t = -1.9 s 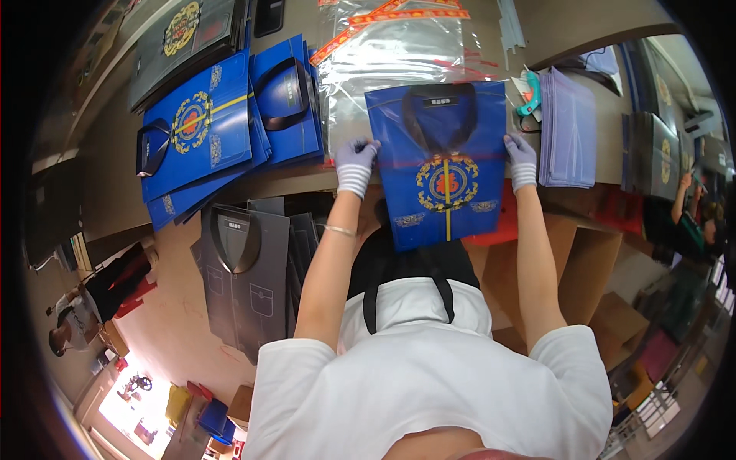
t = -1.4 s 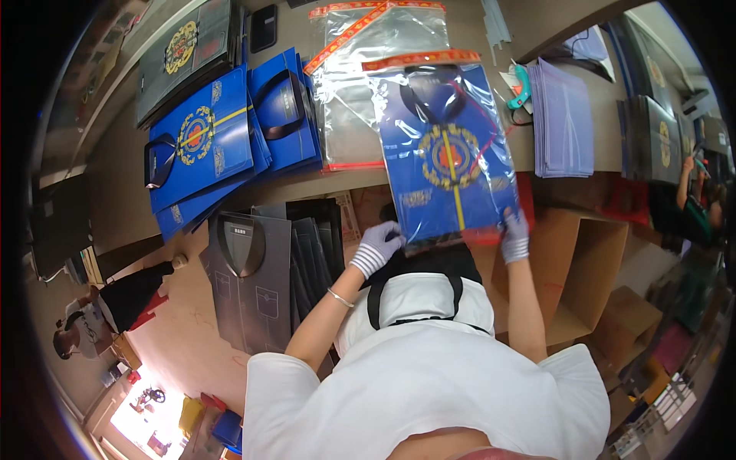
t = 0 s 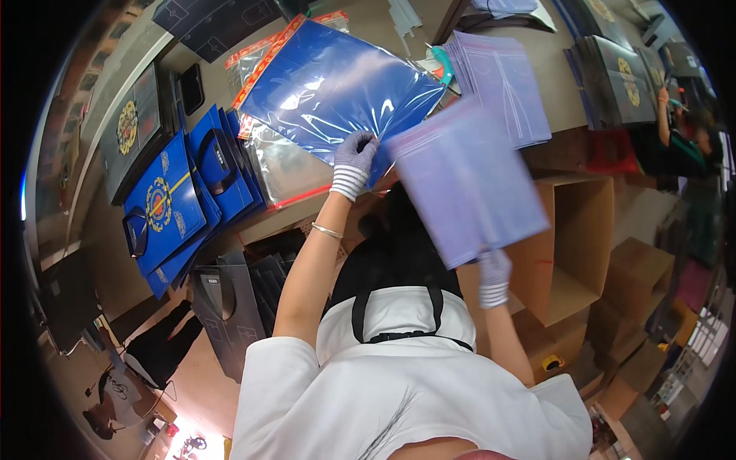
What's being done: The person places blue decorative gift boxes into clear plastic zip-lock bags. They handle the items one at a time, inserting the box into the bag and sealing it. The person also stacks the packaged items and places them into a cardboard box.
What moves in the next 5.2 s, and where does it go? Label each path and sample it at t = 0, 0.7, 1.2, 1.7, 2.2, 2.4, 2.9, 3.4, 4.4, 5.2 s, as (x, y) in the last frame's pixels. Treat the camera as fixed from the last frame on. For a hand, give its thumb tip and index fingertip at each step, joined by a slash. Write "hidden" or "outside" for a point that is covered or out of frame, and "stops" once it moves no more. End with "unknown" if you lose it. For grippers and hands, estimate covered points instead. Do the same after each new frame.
blue shirt-shaped gift box with gold emblem: (339, 98) (352, 127) (348, 137) (337, 143) (323, 127) (320, 126) (512, 250) (476, 211) (440, 244) (440, 244)
clear plastic bag with orange header: (339, 98) (352, 127) (348, 137) (337, 143) (323, 127) (320, 126) (506, 245) (474, 209) (436, 245) (436, 245)
lavender paper insert: (469, 184) (318, 123) (318, 128) (314, 131) (304, 117) (302, 116) (501, 243) hidden hidden hidden
blue shirt-shaped gift box with gold emblem: (163, 201) (163, 201) (163, 201) (163, 201) (163, 201) (163, 201) (163, 201) (163, 201) (476, 89) (423, 187)
clear plastic bag with orange header: (318, 125) (318, 125) (318, 125) (318, 125) (318, 125) (318, 125) (318, 125) (318, 125) (317, 114) (311, 87)
left hand: (375, 143)/(374, 141) (327, 220)/(343, 221) (325, 220)/(332, 219) (307, 219)/(328, 214) (277, 208)/(294, 192) (278, 205)/(295, 191) (281, 203)/(296, 191) (253, 200)/(246, 191) (404, 177)/(398, 170) (294, 126)/(296, 127)
right hand: (483, 247)/(480, 241) (363, 216)/(362, 208) (354, 228)/(355, 220) (465, 245)/(458, 234) (413, 116)/(410, 121) (359, 96)/(365, 94) (558, 249)/(552, 239) (456, 212)/(459, 210) (509, 179)/(511, 165) (476, 256)/(478, 248)

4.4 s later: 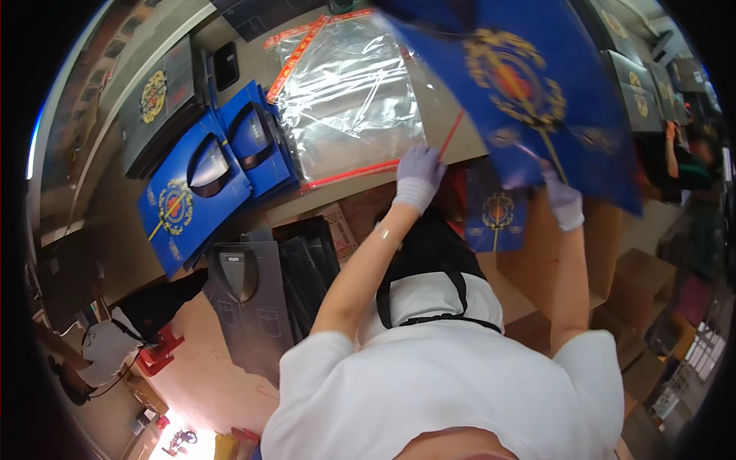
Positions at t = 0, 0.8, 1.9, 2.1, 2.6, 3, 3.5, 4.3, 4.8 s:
blue shirt-shaped gift box with gold emblem: (517, 86) (460, 174) (431, 221) (437, 202) (447, 184) (429, 195) (427, 200) (439, 188) (445, 185)
clear plastic bag with orange header: (351, 103) (348, 76) (342, 95) (338, 99) (338, 91) stops
left hand: (439, 165)/(434, 159) (338, 107)/(339, 108) (328, 163)/(327, 158) (327, 179)/(323, 169) (322, 163)/(318, 161) (309, 164)/(307, 158) (321, 160)/(308, 164) (316, 169)/(313, 168) (354, 151)/(325, 139)
right hand: (539, 168)/(540, 156) (505, 243)/(505, 236) (511, 252)/(501, 236) (503, 247)/(496, 232) (509, 246)/(507, 228) (497, 242)/(493, 231) (492, 244)/(486, 225) (501, 243)/(496, 226) (506, 237)/(501, 224)

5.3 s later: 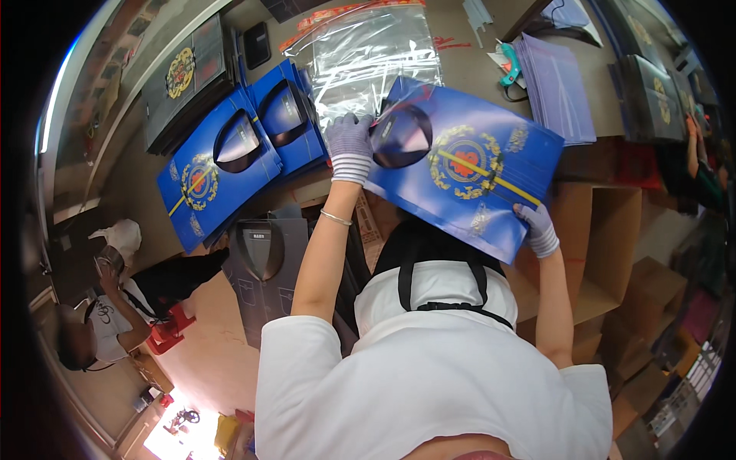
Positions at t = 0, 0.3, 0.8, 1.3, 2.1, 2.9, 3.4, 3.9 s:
blue shirt-shaped gift box with gold emblem: (462, 163) (459, 166) (469, 155) (474, 156) (481, 163) (469, 158) (455, 159) (448, 160)
clear plastic bag with orange header: (370, 67) (370, 67) (364, 70) (369, 71) (373, 72) (382, 70) (385, 65) (381, 78)
left hand: (363, 127)/(367, 116) (350, 127)/(345, 120) (348, 129)/(342, 133) (357, 132)/(348, 134) (356, 141)/(357, 148) (383, 134)/(391, 139) (393, 122)/(373, 132) (369, 132)/(366, 133)
right hand: (517, 207)/(515, 203) (515, 208)/(512, 200) (522, 209)/(518, 196) (523, 211)/(519, 197) (531, 223)/(526, 211) (494, 221)/(488, 219) (471, 77)/(480, 74) (469, 84)/(475, 79)

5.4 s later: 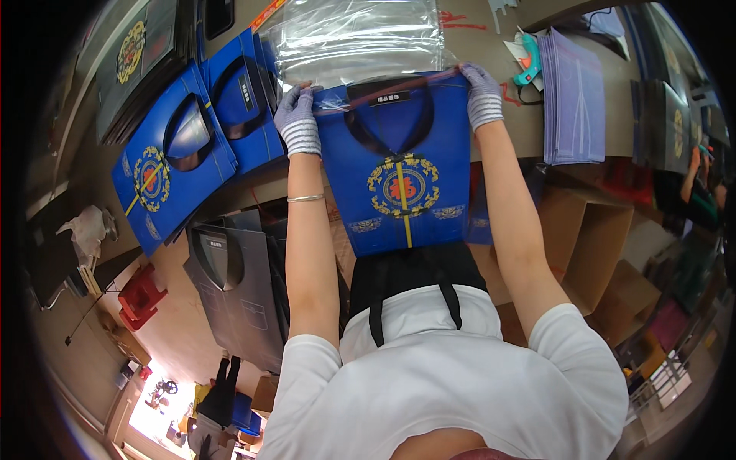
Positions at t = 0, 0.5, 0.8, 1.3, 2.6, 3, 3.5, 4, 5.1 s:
blue shirt-shaped gift box with gold emblem: (399, 170) (400, 171) (410, 168) (411, 168) (414, 167) (432, 160) (514, 109) (418, 82) (444, 94)
clear plastic bag with orange header: (362, 40) (361, 47) (361, 48) (361, 50) (371, 64) (430, 148) (508, 100) (418, 82) (444, 94)
lavender paper insert: (576, 98) (576, 98) (576, 98) (576, 98) (576, 98) (576, 98) (576, 98) (576, 98) (489, 161)
left hand: (308, 90)/(307, 84) (310, 104)/(309, 92) (319, 111)/(313, 96) (321, 116)/(316, 96) (329, 131)/(324, 122) (374, 240)/(377, 232) (395, 229)/(403, 210) (379, 149)/(372, 145) (460, 148)/(458, 142)
right hand: (463, 65)/(459, 63) (471, 90)/(469, 91) (464, 88)/(479, 70) (466, 112)/(465, 103) (478, 94)/(477, 92) (486, 220)/(487, 220) (537, 188)/(543, 161) (479, 237)/(480, 224) (479, 203)/(469, 193)

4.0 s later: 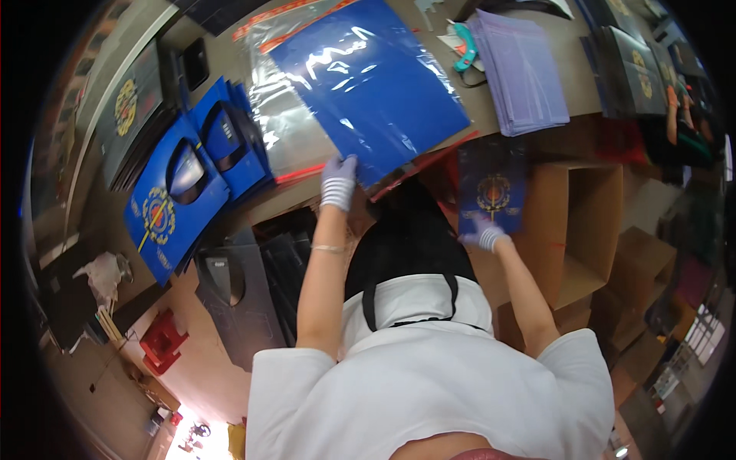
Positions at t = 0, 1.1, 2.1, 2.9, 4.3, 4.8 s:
blue shirt-shaped gift box with gold emblem: (370, 92) (387, 96) (373, 117) (376, 119) (517, 104) (502, 187)
clear plastic bag with orange header: (370, 92) (388, 96) (370, 118) (374, 120) (516, 105) (500, 189)
lavender paper insert: (521, 71) (424, 137) (358, 112) (366, 110) (503, 95) (509, 180)
left hand: (347, 158)/(343, 157) (413, 139)/(410, 134) (346, 195)/(353, 194) (357, 200)/(366, 198) (301, 172)/(314, 153) (310, 167)/(308, 153)
right hand: (462, 223)/(462, 211) (443, 185)/(434, 179) (466, 168)/(468, 158) (535, 176)/(533, 177) (575, 114)/(569, 88) (477, 183)/(474, 182)

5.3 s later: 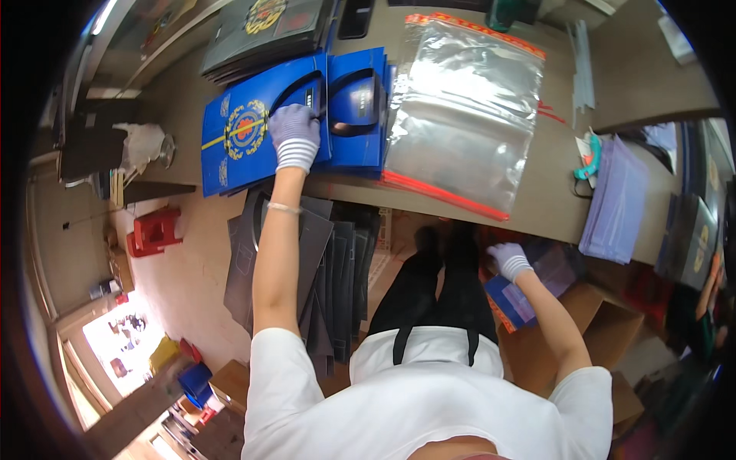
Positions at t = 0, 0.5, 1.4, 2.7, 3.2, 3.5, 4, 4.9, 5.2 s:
blue shirt-shaped gift box with gold emblem: (536, 282) (546, 314) (546, 314) (546, 314) (546, 314) (546, 314) (546, 314) hidden hidden
clear plastic bag with orange header: (534, 283) (547, 320) (547, 320) (547, 320) (547, 320) (547, 320) (547, 320) hidden hidden
lavender paper insert: (544, 277) (552, 309) (552, 309) (552, 309) (552, 309) (552, 309) (552, 309) hidden hidden
blue shirt-shaped gift box with gold emblem: (260, 127) outside (608, 223) (562, 279) (517, 251) (583, 273) (520, 249) (523, 289) (512, 292)
clear plastic bag with orange header: (466, 117) (466, 117) (470, 115) (475, 103) (484, 108) (471, 99) (484, 118) stops
right hand: (496, 259)/(490, 253) (468, 193)/(500, 158) (581, 292)/(588, 290) (546, 357)/(557, 353) (522, 329)/(530, 321) (564, 351)/(569, 346) (533, 332)/(541, 322) (554, 346)/(554, 348) (549, 356)/(550, 349)

